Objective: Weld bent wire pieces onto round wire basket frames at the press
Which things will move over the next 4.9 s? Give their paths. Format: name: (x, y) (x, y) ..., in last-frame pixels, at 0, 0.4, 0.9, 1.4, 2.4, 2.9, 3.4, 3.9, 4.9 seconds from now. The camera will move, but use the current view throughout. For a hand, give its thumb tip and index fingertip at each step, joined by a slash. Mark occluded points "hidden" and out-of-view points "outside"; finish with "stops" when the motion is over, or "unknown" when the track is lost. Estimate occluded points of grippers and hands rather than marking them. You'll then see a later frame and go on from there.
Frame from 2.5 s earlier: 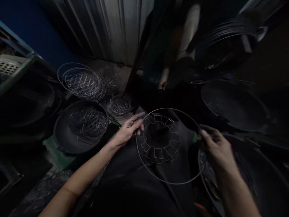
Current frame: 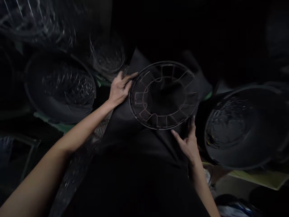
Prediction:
large wire ring: (163, 95) (162, 94) (190, 78) (200, 82) (190, 79) (192, 82) (182, 85) (182, 85) (189, 77)
round wire basket frame: (164, 96) (163, 96) (188, 90) (192, 94) (184, 94) (186, 95) (179, 94) (179, 94) (181, 89)
bent wire piece: hidden hidden hidden (220, 78) (208, 79) (223, 85) (220, 86) (220, 86) (220, 76)
bent wire piece: hidden hidden hidden hidden hidden (225, 132) (181, 129) (184, 117) (194, 85)
left hand: (133, 76)/(135, 69) (182, 70)/(186, 54) (168, 94)/(174, 64) (201, 84)/(203, 63) (185, 71)/(180, 74) (187, 92)/(200, 75) (176, 130)/(180, 128) (179, 127)/(184, 117) (162, 95)/(179, 63)
right hand: (173, 129)/(194, 113) (244, 129)/(241, 123) (211, 107)/(211, 107) (228, 78)/(223, 70) (223, 113)/(220, 117) (229, 132)/(221, 130) (183, 136)/(175, 135) (185, 121)/(176, 118) (196, 86)/(187, 89)

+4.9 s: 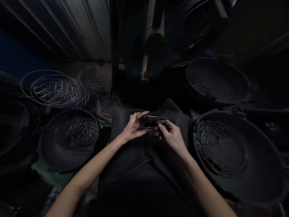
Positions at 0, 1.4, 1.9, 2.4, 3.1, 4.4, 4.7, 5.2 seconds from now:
large wire ring: (154, 118) (143, 82) (143, 79) (141, 79) (155, 109) (155, 101) (149, 97) (141, 89)
round wire basket frame: (153, 125) (144, 88) (144, 86) (142, 86) (155, 119) (154, 108) (149, 104) (142, 96)
bent wire piece: (168, 116) (158, 73) (157, 70) (156, 71) (169, 114) hidden hidden hidden
bent wire piece: (158, 122) (149, 84) (148, 81) (146, 82) hidden hidden hidden hidden
bent wire piece: hidden hidden hidden hidden hidden (166, 109) (155, 100) (147, 90)
left hand: (146, 129)/(148, 112) (140, 97)/(138, 83) (140, 94)/(137, 81) (139, 94)/(137, 80) (150, 120)/(152, 104) (147, 113)/(150, 97) (144, 109)/(145, 94) (140, 102)/(138, 87)
right hand: (158, 123)/(157, 124) (149, 87)/(148, 90) (148, 84)/(147, 88) (148, 83)/(147, 87) (197, 140)/(197, 139) (169, 113)/(167, 112) (156, 103)/(156, 105) (147, 93)/(147, 96)

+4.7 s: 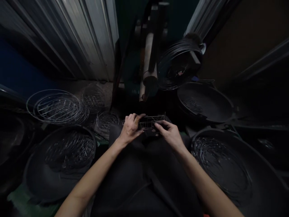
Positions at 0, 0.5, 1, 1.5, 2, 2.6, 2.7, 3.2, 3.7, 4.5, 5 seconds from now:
large wire ring: (149, 118) (142, 111) (143, 107) (143, 104) (142, 103) (153, 128) (153, 133) (150, 130) (155, 135) (147, 111) (145, 106)
round wire basket frame: (149, 124) (143, 116) (143, 113) (144, 109) (142, 108) (153, 132) (153, 137) (149, 135) (154, 139) (147, 116) (145, 111)
bent wire piece: (154, 121) (147, 112) (147, 109) (147, 105) (146, 106) hidden hidden hidden hidden hidden hidden
bent wire piece: hidden hidden hidden hidden hidden hidden hidden hidden (174, 143) (147, 112) (147, 107)
left hand: (144, 128)/(145, 115) (140, 121)/(139, 108) (140, 118)/(139, 106) (140, 115)/(138, 103) (139, 113)/(138, 101) (147, 134)/(149, 120) (149, 142)/(151, 123) (142, 139)/(136, 124) (145, 144)/(148, 125) (140, 121)/(140, 108) (139, 118)/(139, 105)
right hand: (155, 123)/(155, 125) (147, 114)/(146, 116) (147, 111)/(147, 114) (147, 108)/(147, 111) (146, 107)/(146, 110) (204, 156)/(204, 157) (196, 161)/(196, 161) (207, 159)/(209, 161) (177, 146)/(177, 145) (148, 115)/(147, 116) (147, 111)/(147, 114)

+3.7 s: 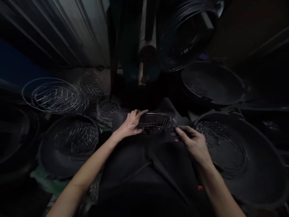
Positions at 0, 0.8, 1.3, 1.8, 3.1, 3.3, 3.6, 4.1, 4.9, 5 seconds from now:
large wire ring: (154, 119) (145, 94) (143, 90) (142, 90) (142, 85) (148, 103) (155, 118) (149, 116) (150, 102) (149, 100)
round wire basket frame: (154, 124) (145, 100) (144, 95) (143, 94) (143, 91) (148, 108) (155, 122) (148, 121) (149, 107) (148, 106)
bent wire piece: (174, 127) (146, 95) (146, 90) (146, 90) hidden hidden hidden hidden hidden hidden
left hand: (145, 129)/(147, 110) (139, 106)/(138, 92) (138, 103)/(137, 89) (137, 102)/(137, 88) (136, 98)/(135, 85) (140, 112)/(141, 97) (148, 130)/(150, 106) (141, 123)/(135, 107) (142, 111)/(144, 99) (141, 110)/(143, 98)
right hand: (177, 129)/(177, 129) (146, 98)/(146, 100) (145, 94)/(146, 98) (145, 94)/(146, 96) (155, 98)/(156, 94) (200, 124)/(200, 123) (194, 142)/(194, 142) (209, 143)/(210, 147) (152, 103)/(151, 106) (151, 103)/(150, 106)

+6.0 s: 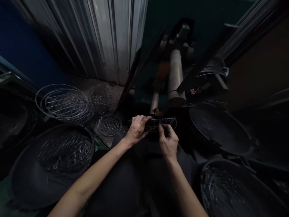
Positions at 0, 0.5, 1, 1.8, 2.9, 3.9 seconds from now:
large wire ring: (155, 121) (154, 118) (158, 122) (159, 154) (163, 140) (155, 118)
round wire basket frame: (155, 126) (154, 123) (157, 126) (159, 160) (162, 147) (155, 123)
bent wire piece: hidden hidden hidden hidden (165, 140) (160, 119)
left hand: (147, 129)/(151, 118) (147, 126)/(151, 115) (148, 130)/(150, 117) (145, 166)/(142, 135) (155, 146)/(157, 135) (151, 125)/(153, 114)
right hand: (160, 126)/(158, 128) (160, 123)/(158, 125) (183, 145)/(183, 139) (206, 194)/(209, 197) (165, 143)/(161, 145) (159, 122)/(156, 124)

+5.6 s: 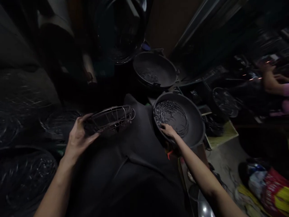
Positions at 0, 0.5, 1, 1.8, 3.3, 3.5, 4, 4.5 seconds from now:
large wire ring: (111, 116) (116, 116) (104, 107) (91, 99) (103, 108) (113, 120) (111, 124) (109, 114)
round wire basket frame: (111, 120) (117, 120) (106, 111) (94, 105) (105, 113) (114, 124) (112, 128) (110, 118)
bent wire piece: hidden (167, 121) (135, 122) (96, 98) hidden hidden hidden hidden
left hand: (101, 130)/(92, 113) (106, 128)/(101, 113) (99, 120)/(93, 105) (90, 113)/(86, 99) (102, 119)/(101, 103) (115, 127)/(115, 105) (106, 139)/(91, 118) (99, 125)/(93, 109)
right hand: (159, 128)/(159, 126) (164, 120)/(166, 121) (132, 121)/(133, 122) (94, 98)/(98, 101) (158, 118)/(159, 118) (157, 125)/(156, 125) (160, 128)/(162, 129) (148, 129)/(149, 129)

